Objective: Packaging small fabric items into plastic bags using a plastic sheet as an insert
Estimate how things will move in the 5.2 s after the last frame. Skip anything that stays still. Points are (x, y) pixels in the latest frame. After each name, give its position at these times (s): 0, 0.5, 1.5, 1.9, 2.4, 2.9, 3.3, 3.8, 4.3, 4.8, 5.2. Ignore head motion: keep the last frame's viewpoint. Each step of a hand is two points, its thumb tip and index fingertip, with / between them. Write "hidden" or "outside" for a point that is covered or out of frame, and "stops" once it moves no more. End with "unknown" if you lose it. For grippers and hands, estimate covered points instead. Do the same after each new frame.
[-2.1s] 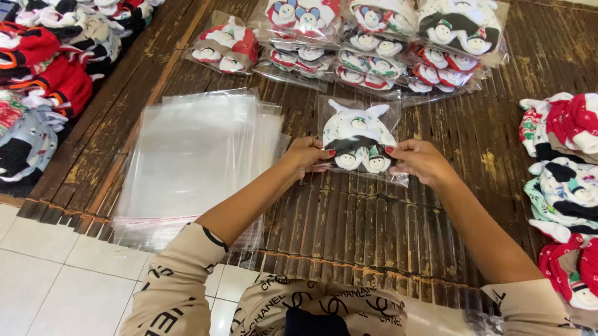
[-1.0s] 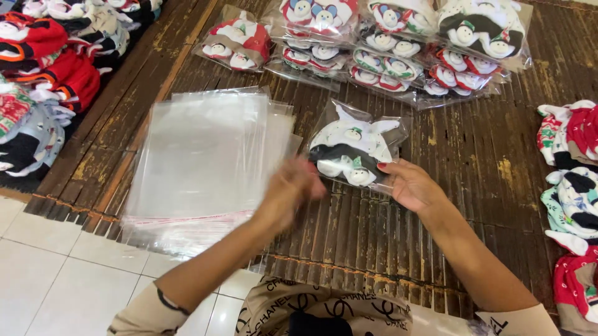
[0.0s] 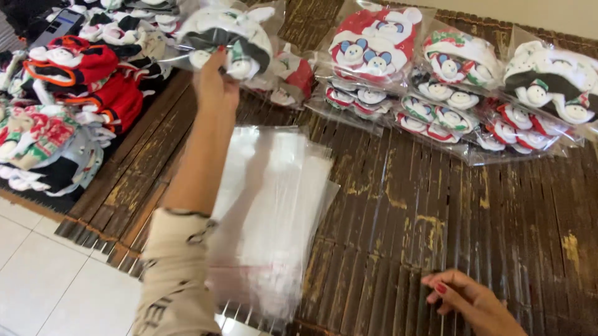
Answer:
bagged black and white baby hat set: (224, 39) (277, 65) (289, 69) (281, 75) stops
red and white baby hat with ears: outside outside outside outside outside (444, 276) (429, 262) (433, 263) (425, 259) (432, 254) (432, 250)
red baby bootie with mouse face: hidden hidden outside outside (564, 263) (419, 282) (410, 271) (411, 266) (473, 265) (468, 268) (438, 275)
red baby bootie with mouse face: hidden hidden outside outside outside (492, 293) (493, 273) (514, 286) stops
left hand: (222, 55)/(214, 48) (275, 63)/(265, 61) (295, 56)/(293, 51) (457, 250)/(475, 211) (473, 271)/(473, 274) (413, 275)/(403, 236) (384, 248)/(391, 235) (401, 262)/(398, 244) (398, 301)/(401, 272) (415, 248)/(413, 246) (421, 258)/(429, 256)
right hand: (440, 288)/(426, 286) (442, 290)/(429, 293) outside outside outside (486, 295)/(499, 269) (480, 266)/(490, 249) (450, 289)/(458, 279) (480, 257)/(484, 247) (451, 281)/(462, 276) (403, 277)/(402, 264)

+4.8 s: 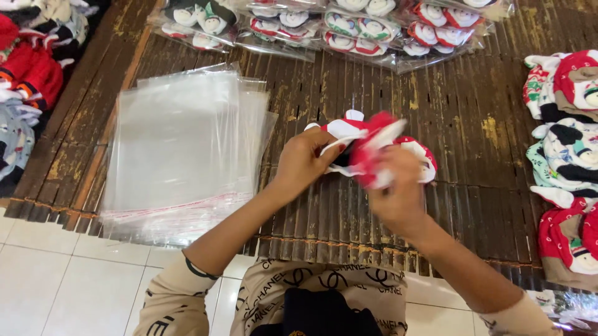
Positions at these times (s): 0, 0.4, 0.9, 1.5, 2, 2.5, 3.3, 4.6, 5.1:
red baby bootie with mouse face: (376, 149) (357, 165) (338, 182) (336, 185) (333, 189) (335, 190) stops
red baby bootie with mouse face: (419, 159) (419, 159) (419, 159) (419, 159) (419, 159) (412, 158) (360, 177) (369, 172) (369, 173)
left hand: (338, 148)/(337, 147) (343, 155)/(350, 152) (324, 188)/(333, 168) (324, 181)/(328, 171) (318, 185)/(324, 180) (350, 184)/(354, 171) (352, 156)/(357, 150) (354, 169)/(358, 166) (352, 170)/(358, 161)
right hand: (370, 168)/(376, 161) (346, 184)/(345, 173) (352, 180)/(348, 168) (349, 185)/(346, 179) (350, 176)/(346, 171) (408, 185)/(401, 163) (361, 191)/(350, 178) (379, 169)/(373, 162) (379, 164)/(378, 160)

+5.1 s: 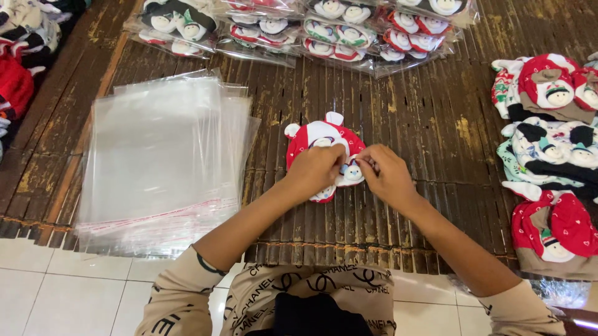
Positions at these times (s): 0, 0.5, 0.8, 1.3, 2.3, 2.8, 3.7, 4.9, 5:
clear plastic bag: (152, 161) (152, 161) (152, 161) (152, 161) (152, 161) (150, 155) (163, 145) (238, 138) (251, 158)
left hand: (334, 169)/(340, 160) (309, 199)/(309, 183) (298, 194)/(305, 186) (307, 187)/(305, 187) (300, 184)/(302, 175) (218, 182)/(208, 148) (217, 132)/(218, 131) (237, 122)/(230, 108) (265, 129)/(257, 110)
right hand: (360, 162)/(359, 158) (372, 176)/(368, 155) (371, 174)/(365, 166) (325, 189)/(326, 186) (325, 181)/(325, 177) (322, 181)/(318, 179) (249, 171)/(247, 143) (284, 219)/(285, 223) (297, 194)/(298, 202)

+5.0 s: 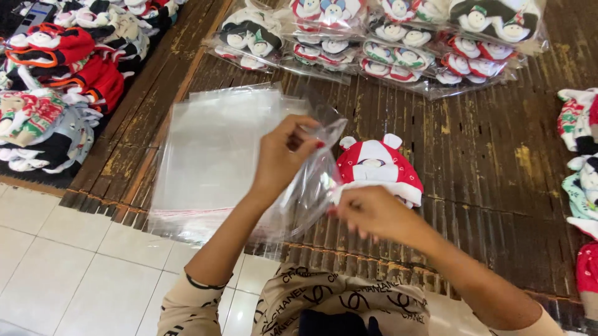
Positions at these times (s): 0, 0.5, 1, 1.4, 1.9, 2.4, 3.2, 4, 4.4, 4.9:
red and white baby hat with ears: (376, 171) (376, 171) (376, 171) (376, 171) (395, 174) (463, 209) (454, 202) (507, 190) (427, 198) (423, 194)
red baby bootie with mouse face: (359, 205) (359, 205) (359, 205) (359, 205) (372, 206) (466, 252) hidden hidden hidden hidden
red baby bootie with mouse face: (398, 205) (398, 205) (398, 205) (398, 205) (412, 201) (494, 231) hidden hidden hidden hidden
clear plastic bag: (306, 168) (381, 158) (426, 93) (296, 131) (330, 118) (377, 143) (366, 146) (360, 142) (359, 145) (368, 134)
clear plastic bag: (297, 182) (327, 161) (318, 165) stops
left hand: (321, 144)/(316, 125) (392, 147)/(402, 139) (436, 174)/(478, 174) (318, 163)/(319, 167) (364, 138)/(367, 132) (409, 195)/(430, 185) (391, 186)/(399, 184) (377, 191)/(391, 183) (385, 178)/(382, 182) (379, 175)/(393, 166)
right hand: (343, 208)/(343, 216) (409, 158)/(408, 144) (402, 152)/(411, 149) (422, 175)/(431, 180) (412, 179)/(422, 162) (478, 207)/(477, 185) (444, 244)/(449, 218) (504, 238)/(508, 212) (425, 233)/(422, 215) (420, 223)/(421, 210)

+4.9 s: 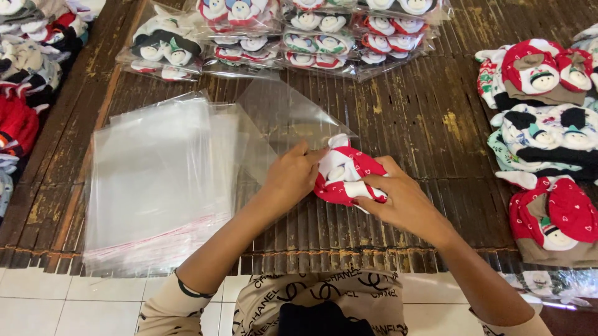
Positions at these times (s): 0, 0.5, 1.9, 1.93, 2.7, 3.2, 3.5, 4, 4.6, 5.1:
red and white baby hat with ears: (348, 175) (351, 167) (306, 157) (305, 159) (322, 153) (330, 149) (343, 161) (349, 176) (357, 180) (364, 177)
red baby bootie with mouse face: hidden hidden (316, 196) (316, 197) (315, 190) (322, 189) (349, 203) hidden hidden hidden
red baby bootie with mouse face: hidden hidden (338, 174) (339, 176) (343, 178) (352, 179) (381, 180) hidden hidden hidden
clear plastic bag: (290, 126) (296, 127) (270, 108) (273, 112) (286, 118) (288, 111) (288, 111) (288, 111) (295, 107) (289, 108)
left hand: (313, 164)/(325, 152) (335, 159)/(349, 143) (326, 186)/(326, 149) (325, 187)/(319, 146) (318, 161)/(312, 128) (302, 199)/(312, 155) (323, 190)/(330, 181) (351, 207)/(361, 200) (313, 144)/(306, 134) (308, 135)/(305, 132)
right hand: (358, 202)/(359, 188) (347, 192)/(347, 174) (339, 156)/(337, 137) (342, 157)/(339, 139) (352, 160)/(358, 135) (352, 155)/(361, 122) (369, 160)/(357, 140) (361, 239)/(362, 182) (383, 216)/(370, 194) (391, 210)/(382, 190)

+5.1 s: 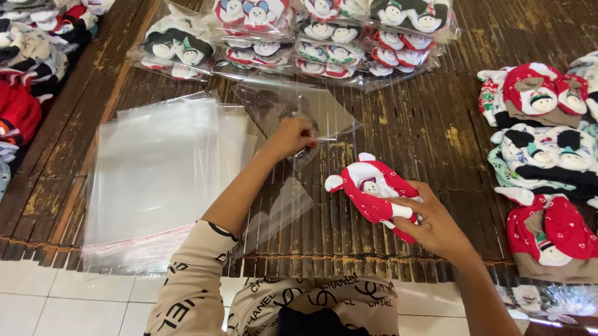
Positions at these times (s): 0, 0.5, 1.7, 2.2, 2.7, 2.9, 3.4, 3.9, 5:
red and white baby hat with ears: (376, 189) (395, 166) (332, 164) (335, 168) (339, 148) (330, 144) (335, 146) (339, 144) (340, 142)
red baby bootie with mouse face: hidden hidden hidden hidden hidden hidden (340, 185) (342, 187) (321, 174)
clear plastic bag: (299, 117) (299, 118) (303, 121) (304, 123) (302, 123) (300, 125) (302, 114) (313, 127) (340, 130)
left hand: (313, 144)/(311, 141) (314, 150)/(328, 133) (315, 141)/(327, 126) (322, 148)/(333, 128) (321, 152)/(329, 135) (326, 153)/(330, 135) (334, 158)/(337, 138) (339, 169)/(353, 147) (325, 180)/(321, 142)
right hand: (394, 223)/(386, 203) (408, 196)/(405, 178) (355, 186)/(347, 173) (332, 181)/(335, 152) (342, 171)/(338, 155) (328, 184)/(332, 153) (356, 155)/(361, 148) (369, 155)/(389, 127) (358, 186)/(360, 151)

